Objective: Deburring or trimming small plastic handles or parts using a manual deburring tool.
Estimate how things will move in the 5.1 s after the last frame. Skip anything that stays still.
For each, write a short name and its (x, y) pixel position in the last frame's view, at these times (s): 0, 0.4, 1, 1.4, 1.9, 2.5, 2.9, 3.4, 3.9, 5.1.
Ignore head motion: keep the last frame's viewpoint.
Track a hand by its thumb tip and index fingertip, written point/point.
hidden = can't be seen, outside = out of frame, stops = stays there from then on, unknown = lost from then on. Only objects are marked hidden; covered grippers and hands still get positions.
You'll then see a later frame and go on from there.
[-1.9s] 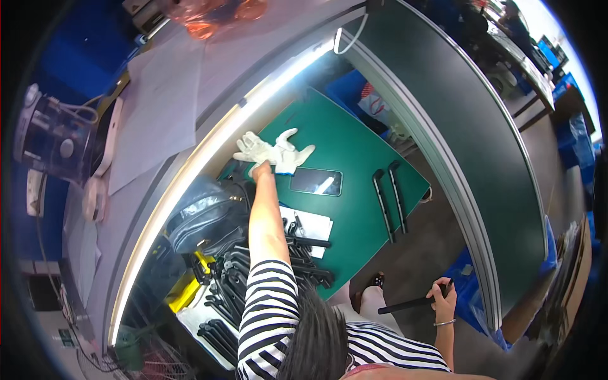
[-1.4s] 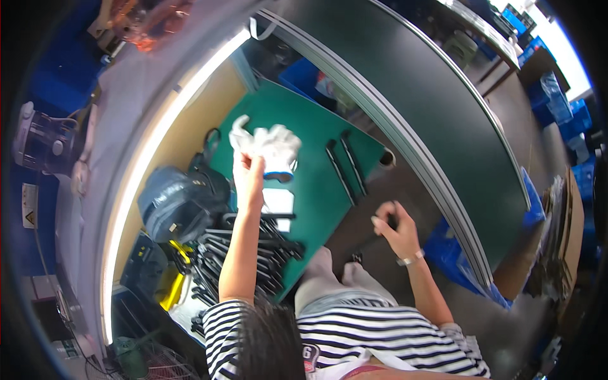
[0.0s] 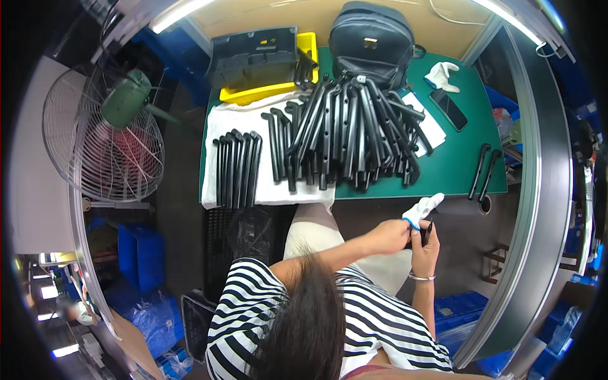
white work glove with blue cuff: (422, 209) (380, 232) (389, 235) hidden hidden hidden hidden hidden hidden hidden
black-handled deburring knife: (427, 233) (389, 260) (380, 278) (419, 262) (430, 275) (394, 272) (390, 265) (420, 275) (419, 279) (395, 264)
black curved plastic handle: (410, 242) (356, 265) (344, 281) (387, 265) (371, 272) (364, 271) (359, 269) (358, 274) (359, 274) (334, 273)
left hand: (409, 230)/(410, 230) (388, 244)/(397, 233) (418, 221)/(427, 210) (387, 262)/(387, 252) (348, 259)/(329, 275) (376, 274)/(363, 279) (367, 256)/(356, 274) (337, 261)/(336, 284) (334, 252)/(336, 289) (361, 259)/(361, 270)
right hand: (418, 228)/(418, 225) (375, 254)/(374, 253) (361, 270)/(360, 270) (403, 253)/(401, 250) (420, 264)/(417, 262) (384, 263)/(377, 252) (378, 261)/(370, 256) (410, 266)/(400, 262) (412, 270)/(403, 263) (384, 261)/(373, 247)

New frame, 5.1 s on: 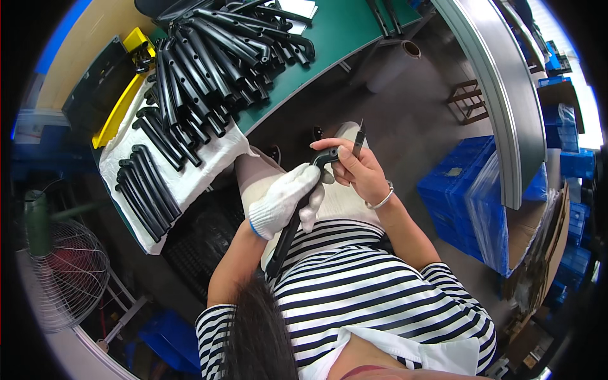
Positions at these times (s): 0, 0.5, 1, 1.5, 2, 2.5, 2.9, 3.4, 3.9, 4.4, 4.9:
black-handled deburring knife: (358, 143) (339, 150) (337, 150) (378, 116) (353, 121) (358, 103) (341, 100) (340, 121) (344, 123) (365, 136) (359, 139)
black curved plastic handle: (298, 211) (296, 199) (298, 204) (300, 210) (303, 192) (300, 183) (301, 172) (308, 184) (144, 171) (146, 179) (146, 179)
left hand: (314, 169)/(328, 183) (296, 154)/(319, 176) (298, 155)/(322, 179) (307, 168)/(326, 194) (290, 164)/(327, 185) (284, 193)/(311, 208) (294, 201)/(305, 206) (305, 209)/(298, 198) (158, 189)/(148, 197) (172, 163)/(167, 172) (175, 150)/(167, 156)
right hand: (341, 149)/(317, 146) (345, 154)/(350, 152) (344, 157)/(349, 153) (383, 120)/(382, 127) (333, 129)/(328, 124) (347, 112)/(330, 115) (334, 110)/(321, 119) (322, 122)/(323, 123) (335, 123)/(328, 134) (358, 132)/(354, 139) (353, 137)/(350, 142)

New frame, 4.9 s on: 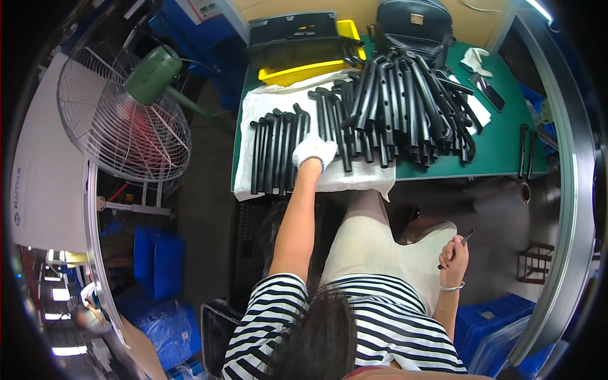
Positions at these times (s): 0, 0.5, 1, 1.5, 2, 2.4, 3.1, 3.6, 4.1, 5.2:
black-handled deburring knife: (463, 241) (466, 232) (489, 237) (472, 244) (462, 243) (461, 244) (473, 236) (461, 246) (493, 238) (477, 234)
black curved plastic handle: (321, 123) (411, 170) (450, 252) (431, 264) (427, 259) (429, 259) (424, 261) (405, 268) (427, 253) (280, 145)
left hand: (330, 142)/(316, 140) (387, 215)/(383, 194) (416, 270)/(413, 271) (444, 253)/(438, 267) (437, 254)/(427, 255) (435, 255)/(426, 257) (431, 261)/(422, 261) (446, 237)/(439, 251) (440, 233)/(444, 261) (285, 168)/(272, 169)
right hand: (460, 237)/(455, 240) (453, 230)/(447, 235) (479, 232)/(468, 233) (465, 240)/(452, 238) (463, 250)/(466, 251) (465, 252)/(468, 251) (464, 240)/(460, 231) (448, 251)/(446, 243) (479, 236)/(478, 231) (468, 237)/(465, 233)

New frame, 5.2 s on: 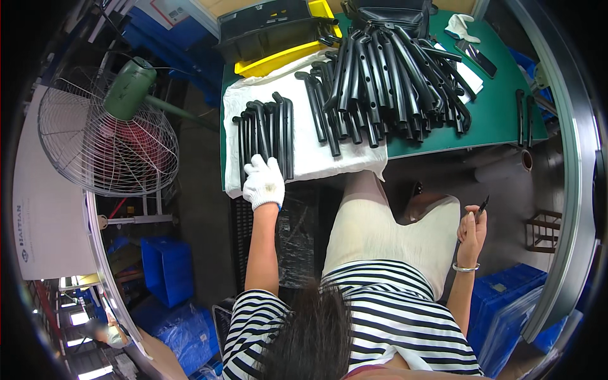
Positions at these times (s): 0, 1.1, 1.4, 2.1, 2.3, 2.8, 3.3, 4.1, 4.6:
black-handled deburring knife: (481, 209) (472, 222) (474, 185) (466, 217) (465, 223) (457, 223) (473, 216) (457, 207) (486, 223)
black curved plastic handle: (313, 106) (306, 107) (426, 206) (410, 247) (413, 246) (413, 246) (405, 248) (401, 254) (427, 247)
left hand: (273, 159)/(260, 163) (325, 135)/(318, 137) (403, 231)/(410, 236) (436, 227)/(445, 240) (435, 223)/(439, 236) (433, 224)/(436, 237) (428, 227)/(429, 238) (449, 239)/(444, 243) (420, 244)/(408, 265)
right hand: (471, 213)/(468, 209) (460, 222)/(463, 227) (458, 192)/(451, 186) (462, 220)/(454, 211) (464, 228)/(466, 227) (459, 231)/(464, 230) (470, 223)/(465, 225) (445, 214)/(448, 222) (476, 222)/(470, 220)

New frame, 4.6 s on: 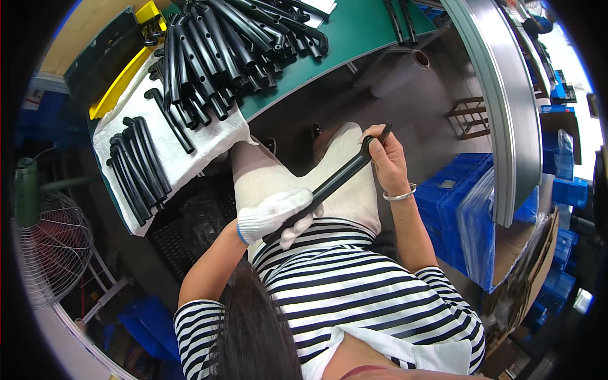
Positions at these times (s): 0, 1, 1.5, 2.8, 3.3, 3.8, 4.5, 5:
black-handled deburring knife: (384, 136) (389, 134) (420, 128) (416, 140) (414, 136) (375, 147) (370, 116) (369, 134)
black curved plastic handle: (323, 192) (325, 189) (345, 169) (335, 181) (339, 182) (308, 204) (164, 162) (134, 156)
left hand: (312, 193)/(315, 218) (304, 194)/(308, 217) (262, 193)/(268, 181) (309, 210)/(308, 210) (311, 225)/(307, 202) (328, 185)/(328, 201) (177, 183)/(183, 176) (144, 157)/(131, 165)
right hand: (371, 141)/(364, 141) (367, 138)/(368, 144) (405, 127)/(402, 137) (398, 146)/(388, 139) (395, 135)/(391, 133) (356, 151)/(350, 150) (353, 119)/(343, 121) (358, 139)/(351, 142)

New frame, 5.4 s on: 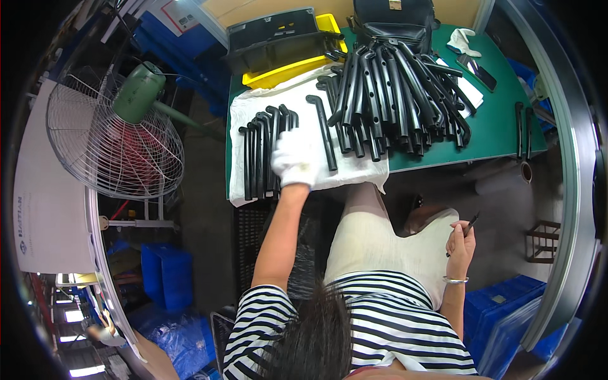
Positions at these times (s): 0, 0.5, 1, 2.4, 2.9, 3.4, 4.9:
black-handled deburring knife: (468, 227) (464, 236) (454, 213) (462, 232) (469, 234) (453, 236) (485, 213)
black curved plastic handle: (325, 132) (311, 119) (435, 224) (445, 238) (452, 239) (447, 232) (437, 243)
left hand: (317, 141)/(299, 140) (327, 146)/(303, 147) (413, 204)/(428, 239) (423, 249)/(419, 266) (423, 276)/(433, 263) (434, 253)/(430, 263) (420, 240)/(414, 267)
right hand: (460, 225)/(454, 226) (455, 233)/(451, 236) (440, 209)/(429, 218) (449, 229)/(440, 231) (460, 233)/(447, 233) (440, 236)/(433, 234) (474, 210)/(462, 220)

